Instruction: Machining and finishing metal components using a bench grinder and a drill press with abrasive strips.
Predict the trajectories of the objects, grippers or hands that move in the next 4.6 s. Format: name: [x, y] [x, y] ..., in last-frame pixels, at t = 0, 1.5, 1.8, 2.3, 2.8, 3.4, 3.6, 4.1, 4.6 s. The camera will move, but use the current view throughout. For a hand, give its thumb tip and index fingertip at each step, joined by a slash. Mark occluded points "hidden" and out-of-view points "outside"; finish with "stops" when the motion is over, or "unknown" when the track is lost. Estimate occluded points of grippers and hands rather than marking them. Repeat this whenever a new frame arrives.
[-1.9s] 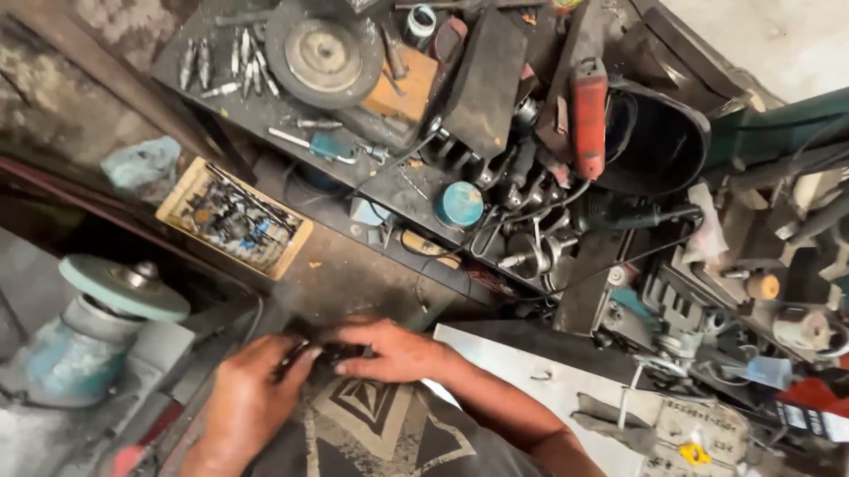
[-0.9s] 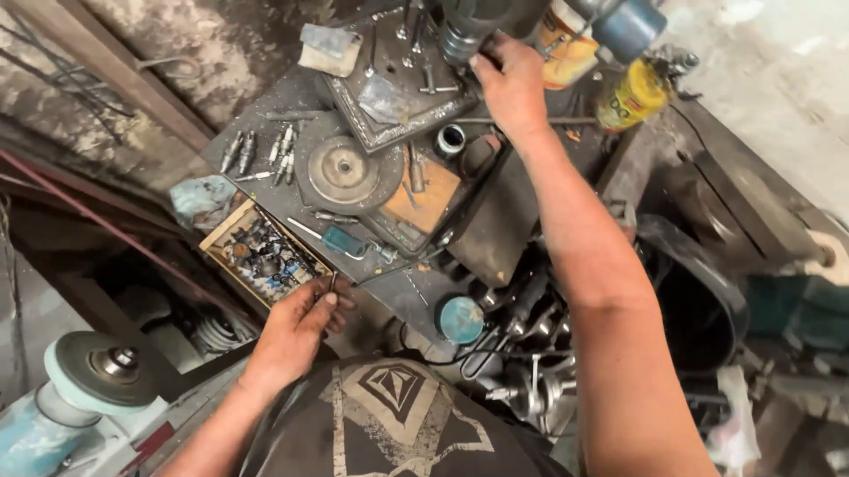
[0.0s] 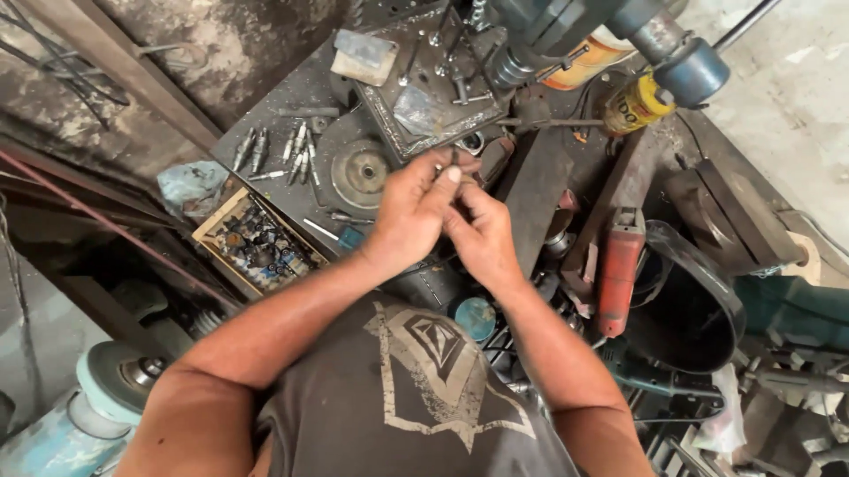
steel engine valve: [454, 162] [510, 205] [490, 164] [433, 81] [438, 87] [478, 112] [474, 100] hidden hidden
steel engine valve: [442, 170] [419, 30] [419, 42] stops
left hand: [455, 169]/[471, 156] [414, 46]/[398, 54] [408, 127]/[415, 124] [388, 104]/[381, 87] [400, 101]/[389, 67] [515, 95]/[508, 40] [501, 82]/[503, 66] [513, 83]/[515, 42] [513, 73]/[499, 24]
right hand: [433, 201]/[436, 200] [487, 211]/[475, 211] [487, 170]/[481, 178] [440, 94]/[442, 114] [447, 110]/[455, 82] [479, 114]/[473, 113] [481, 111]/[475, 104] [487, 90]/[487, 94] [487, 81]/[477, 96]

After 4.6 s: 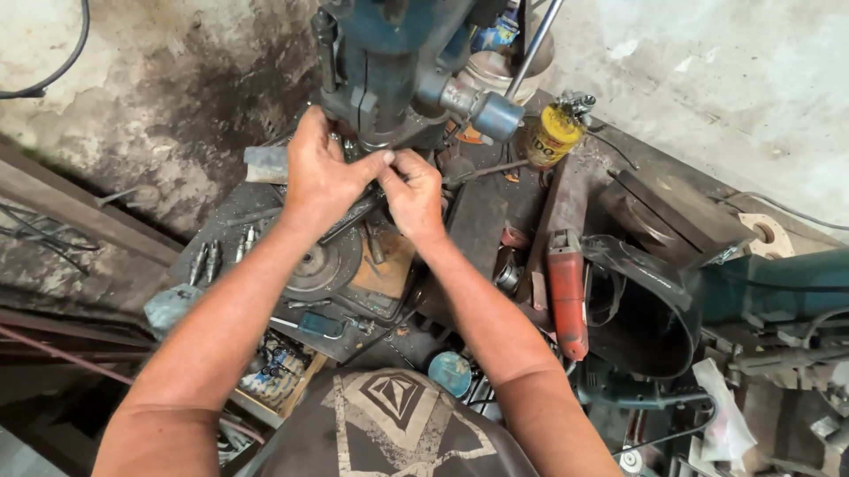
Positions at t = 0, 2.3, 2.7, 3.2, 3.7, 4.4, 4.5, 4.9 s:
red abrasive strip loop: hidden [441, 216] [433, 222] [409, 267] [390, 223] [388, 214] stops
left hand: [390, 150]/[366, 116] [311, 216]/[306, 223] [358, 260]/[359, 255] [406, 242]/[414, 236] [379, 196]/[381, 193] [378, 188]/[382, 203] stops
right hand: [381, 159]/[377, 172] [450, 243]/[446, 248] [436, 230]/[443, 229] [428, 218]/[420, 232] [396, 204]/[394, 213] [395, 197]/[402, 216] stops

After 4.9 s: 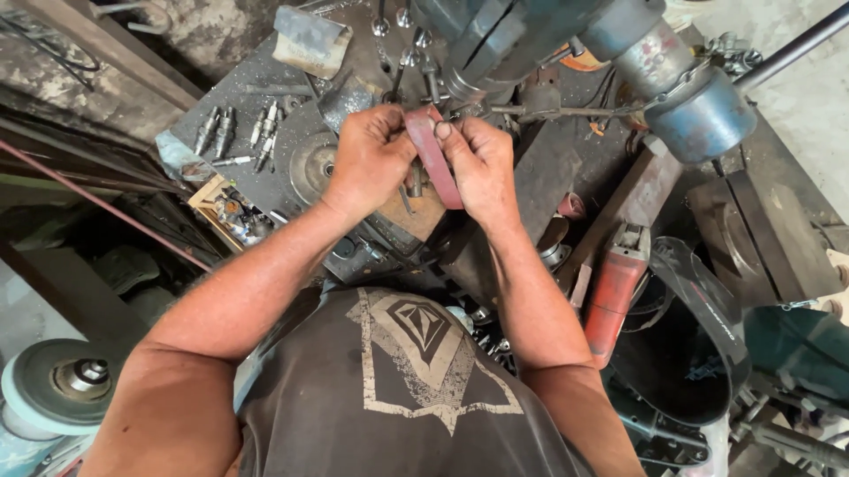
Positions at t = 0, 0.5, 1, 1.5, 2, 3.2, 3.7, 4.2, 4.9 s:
red abrasive strip loop: [432, 156] [430, 171] [428, 160] [430, 152] [428, 153] [416, 167] [405, 126] [409, 134] [412, 128]
left hand: [427, 117]/[427, 135] [426, 133]/[421, 151] [431, 123]/[424, 140] [426, 118]/[423, 137] [428, 116]/[425, 138] [416, 145]/[421, 148] [411, 132]/[418, 130] [418, 122]/[419, 123] [414, 136]/[427, 128]
right hand: [444, 126]/[444, 153] [425, 146]/[430, 168] [435, 130]/[439, 156] [437, 126]/[440, 152] [437, 126]/[441, 152] [439, 154]/[439, 165] [430, 118]/[454, 149] [437, 123]/[445, 148] [433, 123]/[453, 153]

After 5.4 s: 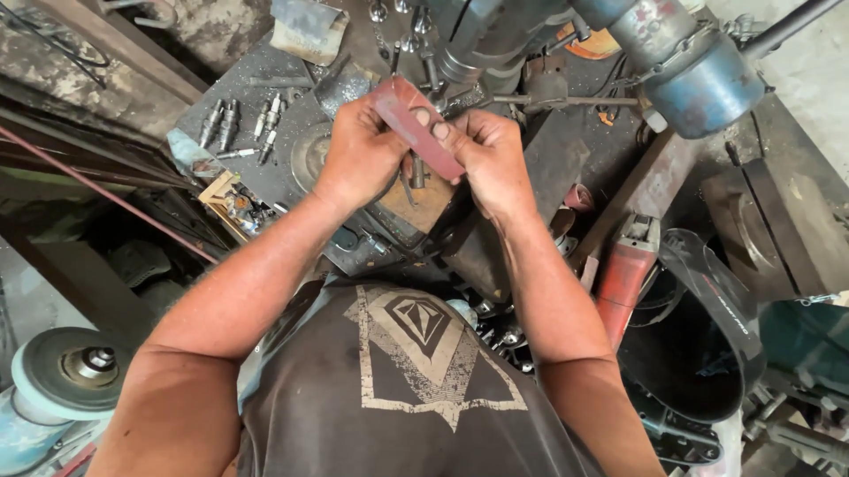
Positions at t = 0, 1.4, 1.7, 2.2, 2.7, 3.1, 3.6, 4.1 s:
red abrasive strip loop: [417, 129] [409, 116] [413, 124] [453, 209] [437, 198] [454, 176] stops
small gray grinding wheel: [316, 158] [316, 158] [316, 158] [316, 158] [318, 180] [365, 239] [444, 165] [436, 145]
left hand: [419, 126]/[431, 120] [414, 121]/[426, 115] [412, 125]/[423, 118] [343, 256]/[327, 254] [354, 214]/[319, 145] [389, 271]/[360, 209] [428, 156]/[431, 159] [433, 133]/[439, 143]
right hand: [435, 125]/[448, 149] [428, 110]/[452, 140] [426, 125]/[442, 150] [477, 191]/[487, 199] [442, 189]/[457, 191] [393, 228]/[398, 217] [477, 158]/[485, 145] [467, 140]/[477, 136]

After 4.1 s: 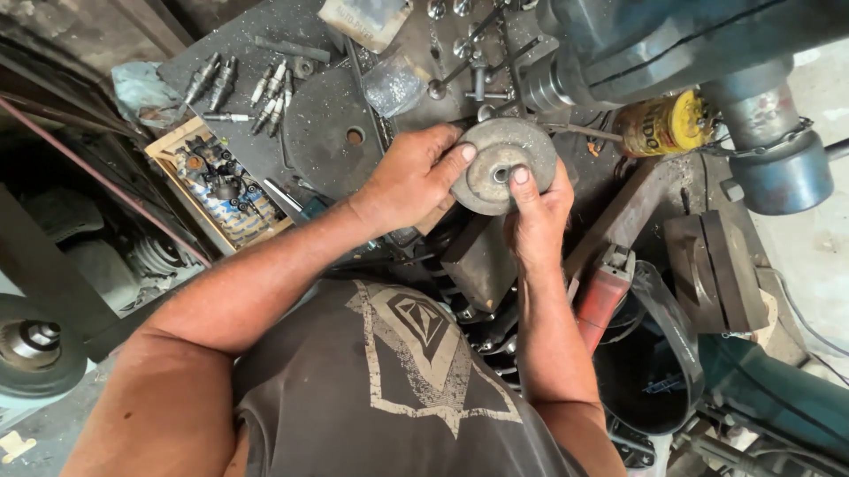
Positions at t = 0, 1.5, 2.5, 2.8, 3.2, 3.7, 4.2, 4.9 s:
red abrasive strip loop: [463, 184] [463, 184] [463, 184] [463, 184] [463, 184] [463, 184] [461, 186] [477, 244]
small gray grinding wheel: [503, 167] [495, 170] [493, 166] [489, 169] [455, 207] [346, 235] [338, 152] [350, 151]
left hand: [473, 145]/[473, 155] [459, 154]/[450, 164] [462, 159]/[443, 173] [459, 159]/[439, 177] [423, 197]/[407, 208] [320, 224]/[310, 237] [312, 152]/[281, 153] [472, 233]/[478, 196]
right hand: [515, 161]/[521, 157] [509, 166]/[515, 168] [505, 163]/[512, 159] [503, 162]/[509, 156] [467, 194]/[471, 180] [464, 215]/[463, 214] [482, 196]/[482, 195] [485, 220]/[472, 205]

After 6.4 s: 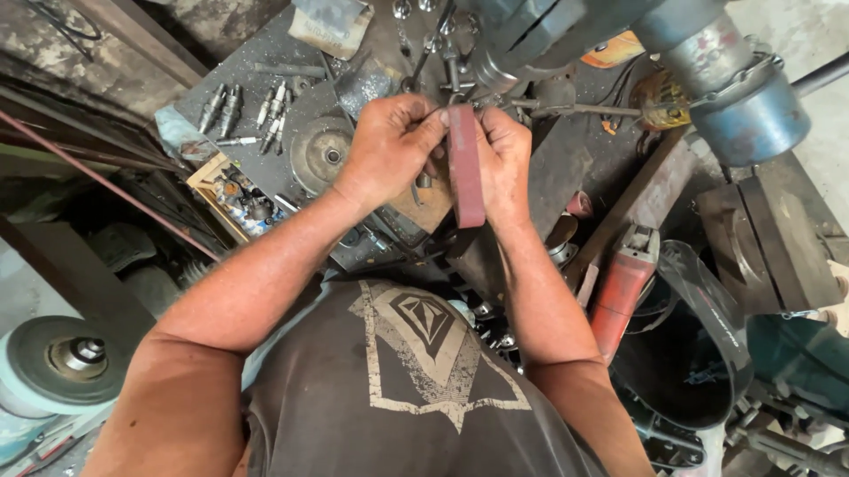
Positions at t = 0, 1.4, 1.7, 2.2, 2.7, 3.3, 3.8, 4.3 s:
red abrasive strip loop: [466, 166] [469, 162] [468, 232] [444, 198] [446, 207] stops
worn gray sandpaper piece: [365, 87] [365, 87] [365, 87] [365, 87] [400, 151] [457, 135] [459, 137] [455, 147]
left hand: [444, 114]/[445, 134] [444, 120]/[444, 141] [434, 210]/[415, 219] [385, 174]/[373, 174] [374, 146]/[370, 143] [450, 120]/[449, 130] [454, 113]/[448, 132] [444, 127]/[439, 139]
right hand: [460, 109]/[463, 148] [448, 111]/[447, 147] [466, 191]/[473, 208] [465, 174]/[472, 180] [456, 185]/[466, 178] [465, 113]/[463, 124] [465, 110]/[460, 122] [462, 122]/[456, 133]

